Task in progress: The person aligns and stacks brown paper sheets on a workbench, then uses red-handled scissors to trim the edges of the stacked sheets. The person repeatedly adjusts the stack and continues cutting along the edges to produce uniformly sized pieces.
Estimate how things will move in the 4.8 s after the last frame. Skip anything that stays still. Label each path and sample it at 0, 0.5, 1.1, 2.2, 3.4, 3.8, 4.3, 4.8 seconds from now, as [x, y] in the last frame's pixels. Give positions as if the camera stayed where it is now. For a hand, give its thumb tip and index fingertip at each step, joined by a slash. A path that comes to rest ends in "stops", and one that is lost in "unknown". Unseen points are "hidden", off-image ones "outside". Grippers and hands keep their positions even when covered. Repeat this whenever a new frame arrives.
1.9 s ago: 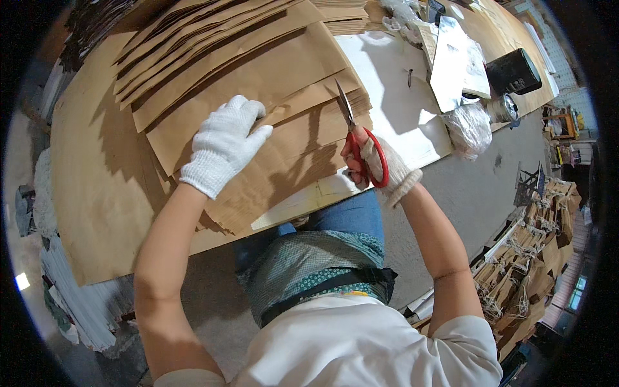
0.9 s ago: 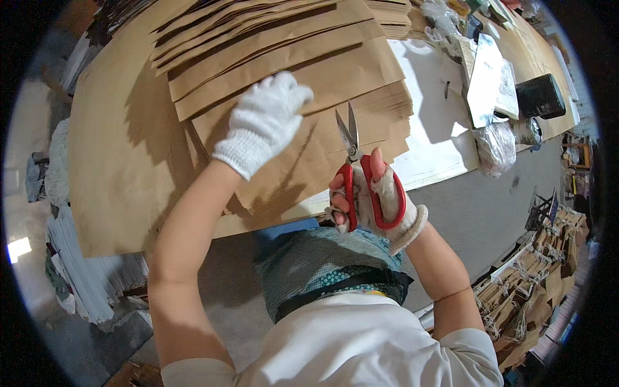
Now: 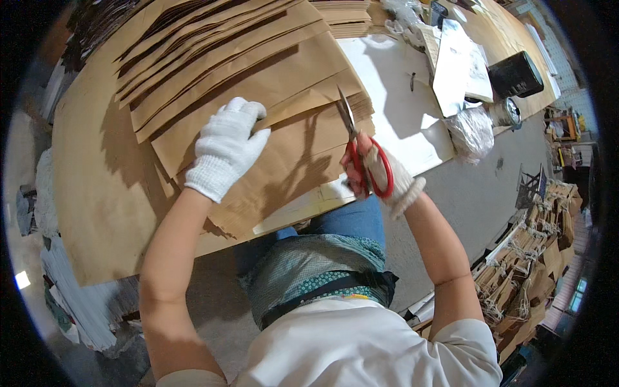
red-handled scissors: [358, 147] [240, 219] [315, 172] [325, 172] [325, 186] [331, 190] [285, 212] [268, 222]
brown paper sheet: [266, 106] [252, 100] [230, 77] [230, 77] hidden hidden hidden hidden
brown paper sheet: [285, 150] [285, 150] [260, 104] [257, 103] [231, 82] [231, 82] hidden hidden
brown paper sheet: hidden hidden hidden hidden [259, 98] [262, 105] [257, 107] [245, 82]
left hand: [262, 130]/[258, 115] [264, 130]/[262, 111] [270, 137]/[262, 119] [265, 135]/[258, 118] [251, 127]/[254, 113] [269, 138]/[261, 119] [267, 134]/[265, 118] [230, 95]/[233, 83]
right hand: [356, 133]/[345, 166] [227, 225]/[244, 233] [337, 137]/[299, 191] [331, 150]/[315, 197] [335, 157]/[301, 207] [342, 166]/[323, 205] [276, 211]/[282, 227] [260, 220]/[272, 238]

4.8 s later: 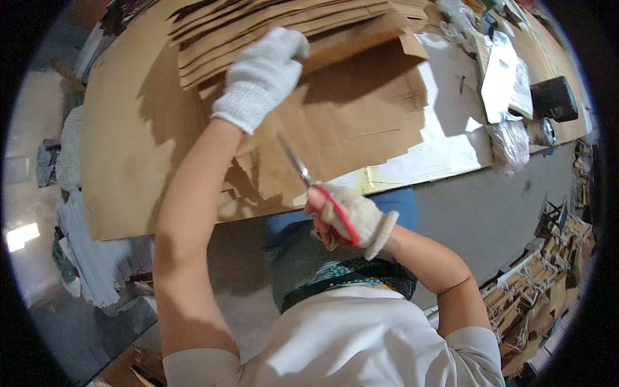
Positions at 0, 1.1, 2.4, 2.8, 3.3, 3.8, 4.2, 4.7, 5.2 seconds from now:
red-handled scissors: [315, 193] [342, 184] [415, 139] [295, 199] [376, 172] [406, 161] [335, 195] [332, 190] [383, 168]
brown paper sheet: [309, 53] [292, 50] hidden hidden hidden hidden hidden hidden hidden
brown paper sheet: [324, 106] [316, 82] [299, 61] [299, 61] hidden hidden hidden hidden hidden
brown paper sheet: hidden hidden [323, 90] [317, 87] [305, 52] [291, 57] [291, 57] hidden hidden
brown paper sheet: hidden hidden hidden hidden [324, 101] [331, 86] [318, 85] [307, 40] [300, 63]
left hand: [293, 62]/[299, 51] [321, 109]/[327, 96] [326, 116]/[325, 98] [336, 113]/[332, 95] [302, 72]/[307, 58] [328, 113]/[325, 94] [331, 111]/[329, 95] [294, 55]/[299, 46] [339, 120]/[330, 99]
right hand: [310, 189]/[314, 212] [336, 181]/[335, 197] [415, 128]/[403, 155] [280, 202]/[292, 215] [390, 147]/[352, 193] [411, 141]/[388, 177] [330, 190]/[329, 205] [320, 184]/[323, 209] [400, 146]/[365, 189]

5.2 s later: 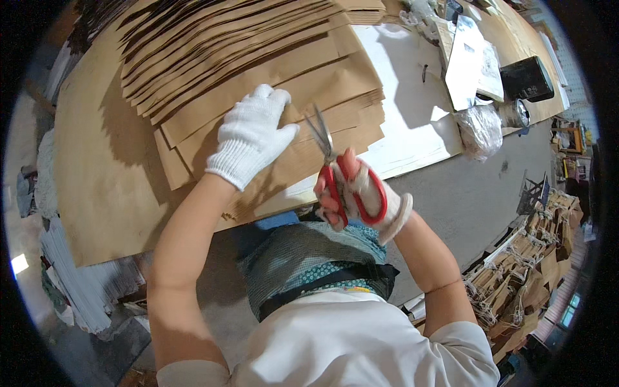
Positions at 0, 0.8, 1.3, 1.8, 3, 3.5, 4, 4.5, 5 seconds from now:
red-handled scissors: [339, 170] [253, 212] [301, 195] [346, 144] [375, 123] [261, 195] [254, 192] [345, 153] [376, 132]
brown paper sheet: [276, 100] [262, 98] [203, 22] outside stops
brown paper sheet: hidden hidden [270, 87] [256, 64] [268, 61] [255, 66] [254, 63] [249, 39] [249, 39]
brown paper sheet: hidden hidden hidden hidden [291, 121] [291, 121] [291, 121] [277, 89] [292, 83]
left hand: [291, 124]/[281, 103] [286, 115]/[287, 103] outside [321, 117]/[305, 76] [280, 114]/[273, 96] [280, 109]/[275, 91] [278, 107]/[275, 94] [278, 109]/[277, 92] [284, 109]/[278, 92]
right hand: [354, 145]/[324, 193] [237, 217]/[252, 222] [286, 205]/[298, 214] [343, 135]/[333, 160] [371, 113]/[362, 137] [245, 203]/[263, 212] [238, 196]/[258, 213] [367, 123]/[320, 174] [373, 118]/[360, 152]

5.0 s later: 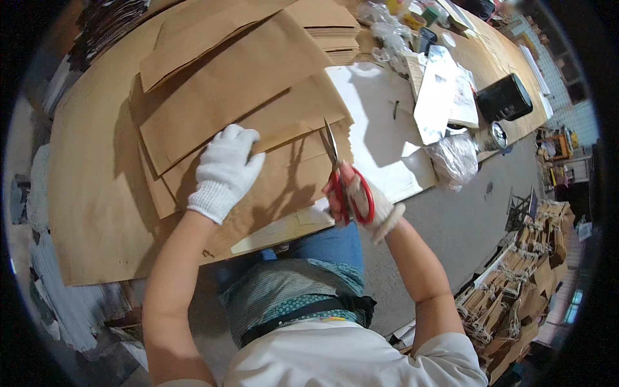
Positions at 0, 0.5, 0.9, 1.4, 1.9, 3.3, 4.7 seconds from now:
red-handled scissors: [342, 174] [249, 239] [243, 236] [303, 188] [343, 169] [306, 197] [294, 215]
brown paper sheet: [266, 128] [252, 128] [247, 123] [240, 115] [240, 115] [240, 115] hidden
brown paper sheet: hidden [264, 159] [264, 159] [261, 143] [261, 138] [247, 121] hidden
brown paper sheet: hidden hidden hidden hidden [275, 165] [263, 146] [226, 94]
left hand: [257, 154]/[252, 138] [255, 153]/[254, 135] [239, 138]/[242, 128] [263, 163]/[255, 140] [251, 160]/[247, 145] [268, 167]/[254, 143] [218, 108]/[224, 98]
right hand: [339, 162]/[328, 193] [237, 239]/[249, 250] [232, 239]/[248, 250] [324, 162]/[287, 209] [339, 162]/[332, 188] [327, 163]/[286, 217] [297, 199]/[283, 235]

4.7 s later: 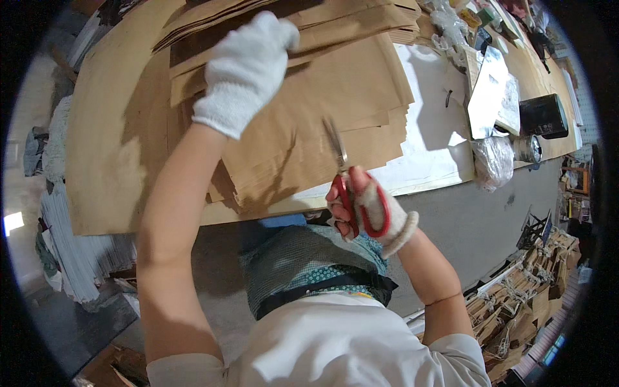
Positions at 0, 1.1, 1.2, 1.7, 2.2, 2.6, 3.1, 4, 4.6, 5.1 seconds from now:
red-handled scissors: [348, 181] [292, 210] [279, 203] [355, 179] [363, 170] [362, 159] [389, 151] [272, 195] [400, 123] [373, 153]
brown paper sheet: [290, 46] [292, 72] [292, 72] hidden hidden hidden hidden hidden hidden hidden
brown paper sheet: [309, 97] [307, 101] [309, 100] [291, 62] [297, 68] [297, 68] [297, 68] hidden hidden hidden
brown paper sheet: hidden hidden hidden [305, 104] [313, 98] [313, 92] [310, 94] [292, 78] outside outside
brown paper sheet: hidden hidden hidden hidden hidden hidden hidden [300, 122] [279, 64] [296, 61]
left hand: [280, 58]/[289, 50] [316, 121]/[315, 102] [317, 122]/[315, 102] [277, 72]/[284, 60] [311, 125]/[304, 97] [314, 122]/[303, 97] [297, 109]/[296, 96] [287, 87]/[287, 77] [274, 138]/[285, 113] [320, 121]/[319, 104]
right hand: [357, 165]/[330, 200] [281, 213]/[287, 224] [264, 209]/[276, 219] [373, 159]/[330, 198] [382, 144]/[343, 189] [392, 123]/[336, 171] [387, 137]/[372, 167] [260, 196]/[273, 210] [387, 137]/[387, 136] [388, 132]/[349, 168]

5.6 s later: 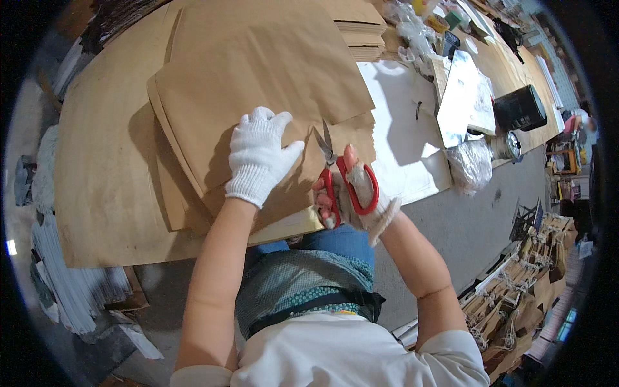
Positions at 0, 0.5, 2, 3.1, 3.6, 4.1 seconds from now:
red-handled scissors: [339, 172] [364, 162] [270, 232] [327, 183] [330, 173] [364, 159]
brown paper sheet: [261, 92] [263, 87] [230, 45] hidden hidden hidden
brown paper sheet: hidden [298, 156] [298, 156] [255, 95] [254, 96] [255, 91]
left hand: [297, 145]/[283, 119] [278, 135]/[272, 118] [214, 52]/[210, 44] [288, 154]/[272, 133] [289, 152]/[276, 131] [269, 148]/[266, 133]
right hand: [359, 141]/[317, 188] [363, 148]/[352, 179] [261, 239]/[271, 247] [345, 157]/[309, 207] [355, 141]/[310, 194] [362, 148]/[356, 176]

